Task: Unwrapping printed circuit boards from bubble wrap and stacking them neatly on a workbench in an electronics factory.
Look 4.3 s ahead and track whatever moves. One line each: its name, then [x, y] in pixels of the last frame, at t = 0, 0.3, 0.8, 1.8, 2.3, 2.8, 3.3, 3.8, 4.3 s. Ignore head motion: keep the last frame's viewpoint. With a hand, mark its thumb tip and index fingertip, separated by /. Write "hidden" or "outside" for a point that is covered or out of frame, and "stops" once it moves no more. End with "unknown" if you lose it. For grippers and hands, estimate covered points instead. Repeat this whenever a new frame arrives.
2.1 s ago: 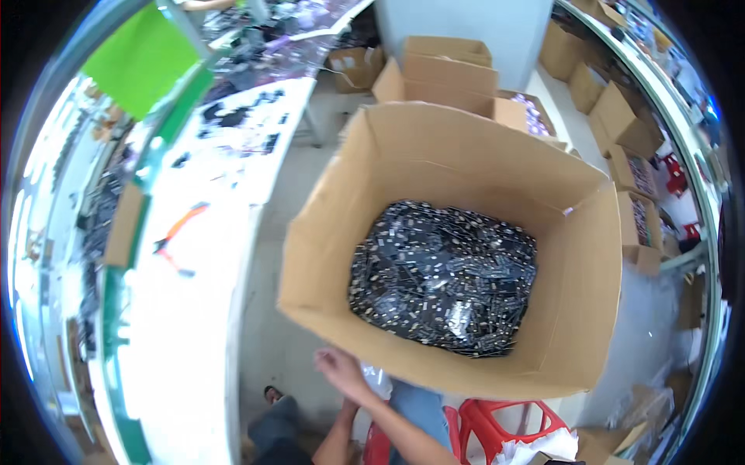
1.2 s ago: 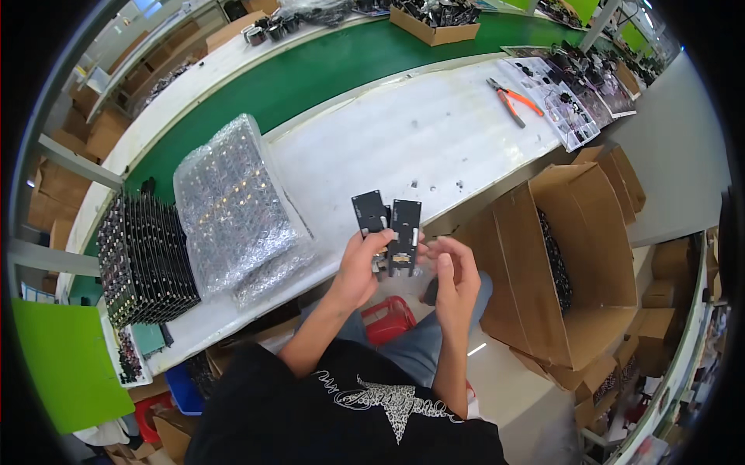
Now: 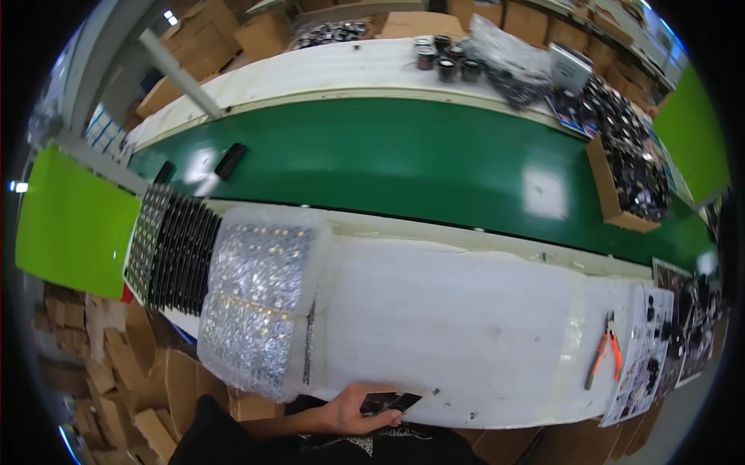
bunch of small black circuit boards: [390, 402] [397, 407] [391, 411] [402, 377] [397, 387] [403, 411] [401, 419] [419, 434] outside
left hand: [395, 415]/[404, 406] [400, 417]/[412, 404] [399, 423]/[408, 404] [415, 392]/[421, 369] [409, 398]/[410, 366] [396, 402]/[432, 390] [388, 392]/[425, 400] [414, 452]/[432, 406] outside/[459, 439]
right hand: [398, 382]/[401, 382] [405, 381]/[410, 380] [412, 377]/[417, 375] [384, 459]/[387, 445] [515, 403]/[502, 402] [427, 411]/[437, 400] [421, 422]/[428, 416] [417, 437]/[437, 417] outside

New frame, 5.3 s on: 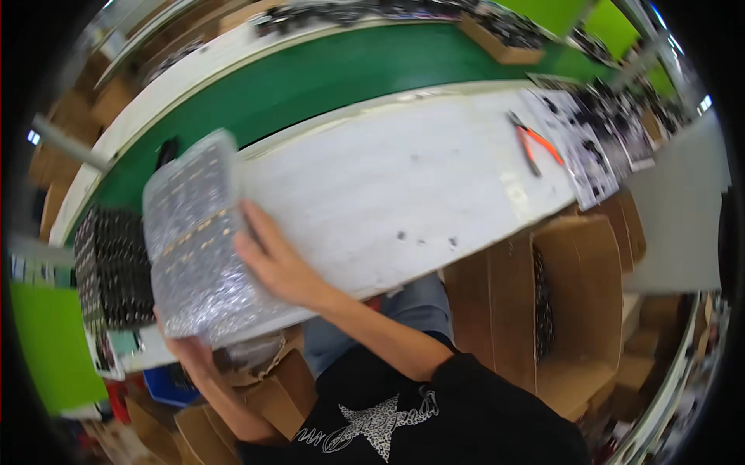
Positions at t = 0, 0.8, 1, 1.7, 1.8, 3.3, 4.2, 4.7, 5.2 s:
bubble-wrapped pack of circuit boards: [198, 238] [506, 128] [500, 129] [499, 136] [499, 136] [499, 136] [510, 137] [509, 134] [512, 141]
bubble-wrapped pack of circuit boards: hidden [462, 148] [456, 147] [444, 165] [444, 165] [444, 165] [461, 151] [458, 144] [457, 160]
thin yellow rubber band: [192, 235] [508, 122] [501, 124] hidden hidden [503, 124] [525, 137] [526, 137] [519, 135]
left hand: [155, 312]/[167, 291] [495, 192]/[462, 152] [475, 211]/[455, 172] [250, 288]/[248, 281] [251, 289]/[249, 283] [437, 203]/[426, 162] [525, 234]/[490, 164] [516, 225]/[485, 165] [508, 234]/[473, 167]
right hand: [238, 238]/[248, 203] [574, 144]/[551, 142] [582, 142]/[559, 139] [380, 221]/[373, 215] [345, 234]/[338, 224] [596, 225]/[595, 206] [587, 171]/[566, 156] [589, 173]/[569, 160] [583, 183]/[564, 163]

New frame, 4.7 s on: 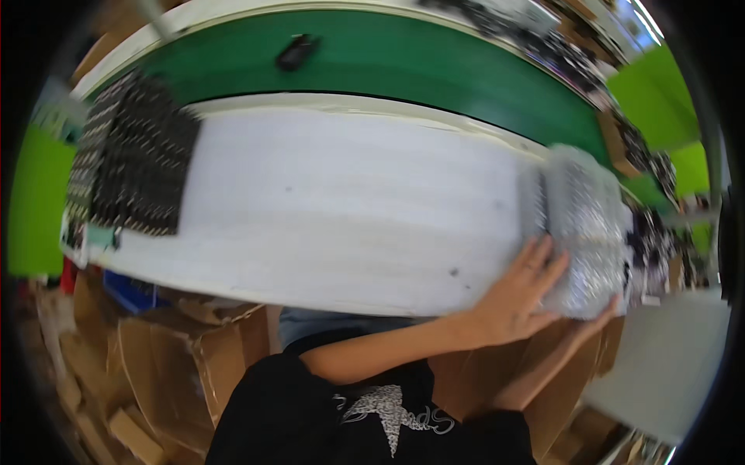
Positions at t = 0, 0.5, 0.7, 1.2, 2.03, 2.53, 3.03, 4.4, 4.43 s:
bubble-wrapped pack of circuit boards: [584, 232] [583, 240] [582, 236] [584, 236] [362, 181] [418, 204] [452, 212] [434, 196] [437, 196]
orange-handled cutting pliers: hidden hidden hidden hidden [604, 246] [555, 244] [515, 261] hidden hidden
thin yellow rubber band: [591, 241] [588, 236] [586, 228] [589, 226] [376, 177] [425, 196] [458, 204] [423, 211] [420, 208]
left hand: [551, 315]/[559, 254] [538, 316]/[545, 246] [536, 306]/[544, 238] [541, 304]/[536, 224] [252, 247]/[278, 196] [339, 258]/[319, 196] [383, 240]/[371, 157] [415, 261]/[355, 160] [417, 264]/[356, 158]
right hand: [618, 296]/[606, 274] [610, 303]/[602, 274] [607, 296]/[600, 273] [603, 289]/[590, 276] [553, 256]/[577, 244] [543, 260]/[564, 245] [504, 257]/[517, 230] [451, 243]/[454, 235] [447, 245]/[449, 239]

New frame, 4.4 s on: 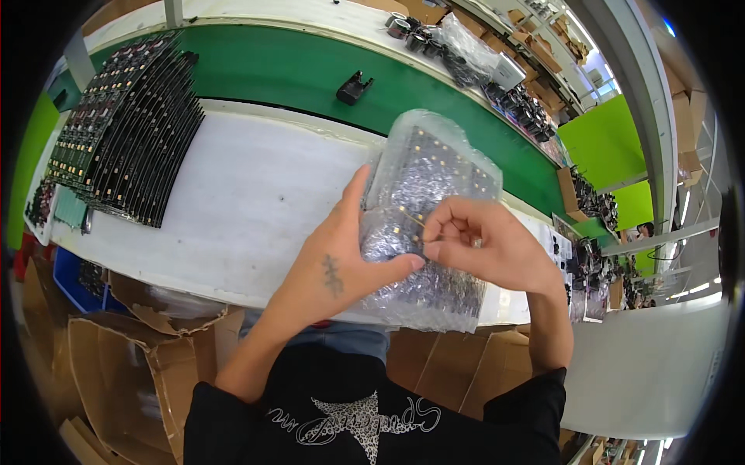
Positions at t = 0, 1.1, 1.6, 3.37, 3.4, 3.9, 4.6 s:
bubble-wrapped pack of circuit boards: [428, 215] [397, 177] [404, 206] [401, 265] [409, 268] [458, 295] [456, 259]
bubble-wrapped pack of circuit boards: hidden [407, 294] [407, 294] hidden hidden [239, 182] [249, 171]
thin yellow rubber band: [413, 224] [521, 132] [539, 235] hidden hidden hidden [532, 293]
left hand: [416, 265]/[362, 178] [356, 222]/[302, 146] [350, 227]/[315, 164] [318, 351]/[274, 235] [335, 361]/[296, 236] [397, 374]/[384, 238] [420, 277]/[391, 213]
right hand: [439, 251]/[439, 247] [530, 135]/[532, 140] [547, 226]/[545, 227] [434, 219]/[421, 222] [430, 217]/[416, 220] [291, 172]/[294, 180] [493, 275]/[484, 257]

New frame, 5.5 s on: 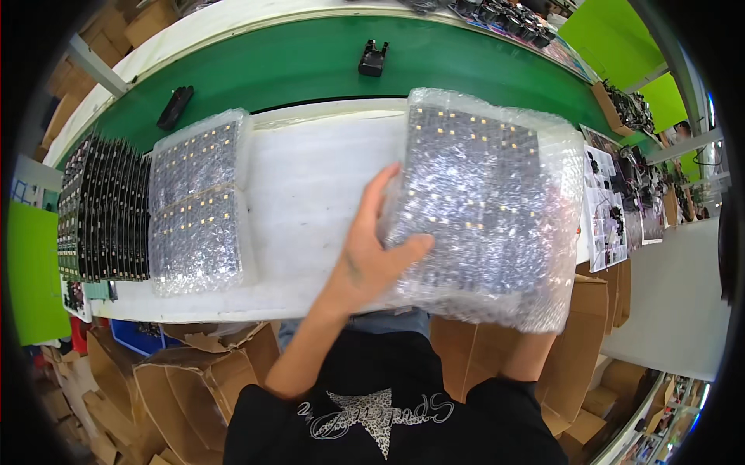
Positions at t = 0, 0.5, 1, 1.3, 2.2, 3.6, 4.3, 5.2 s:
bubble-wrapped pack of circuit boards: [480, 212] [452, 315] [436, 227] [410, 201] [390, 218] [394, 214] [399, 215] [396, 227]
black circuit board panel: hidden hidden hidden hidden hidden [383, 215] [379, 212] [305, 219]
left hand: [432, 239]/[400, 171] [402, 298]/[442, 221] [312, 160]/[373, 154] [324, 217]/[346, 190] [349, 284]/[309, 222] [504, 263]/[478, 198] [347, 238]/[318, 196] [249, 258]/[203, 190]
right hand: [551, 208]/[532, 192] [588, 226]/[525, 201] [525, 247]/[510, 226] [460, 264]/[476, 236] [448, 281]/[494, 232] [492, 266]/[510, 242] [448, 284]/[448, 250] [425, 279]/[421, 246]

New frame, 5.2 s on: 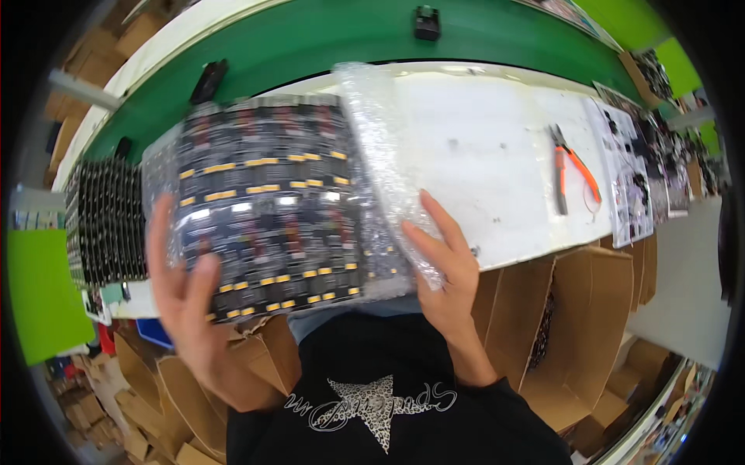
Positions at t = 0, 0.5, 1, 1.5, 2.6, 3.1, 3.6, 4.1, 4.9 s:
bubble-wrapped pack of circuit boards: [378, 203] [331, 187] [338, 175] [338, 172] [331, 203] [342, 193] [297, 205] [301, 214] [412, 217]
black circuit board panel: [268, 207] [520, 146] [516, 158] [513, 152] [489, 161] [489, 161] [489, 161] [489, 161] hidden
left hand: [208, 254]/[167, 194] [504, 161]/[501, 117] [507, 194]/[497, 145] [506, 195]/[500, 145] [295, 263]/[263, 222] [372, 284]/[324, 216] [286, 286]/[292, 259] [289, 345]/[201, 238] [433, 277]/[368, 181]
right hand: [417, 259]/[406, 223] [410, 267]/[400, 228] [408, 269]/[399, 236] [406, 266]/[398, 238] [411, 254]/[399, 223] [446, 235]/[460, 196] [267, 297]/[218, 267] [336, 359]/[310, 350] [497, 314]/[522, 276]

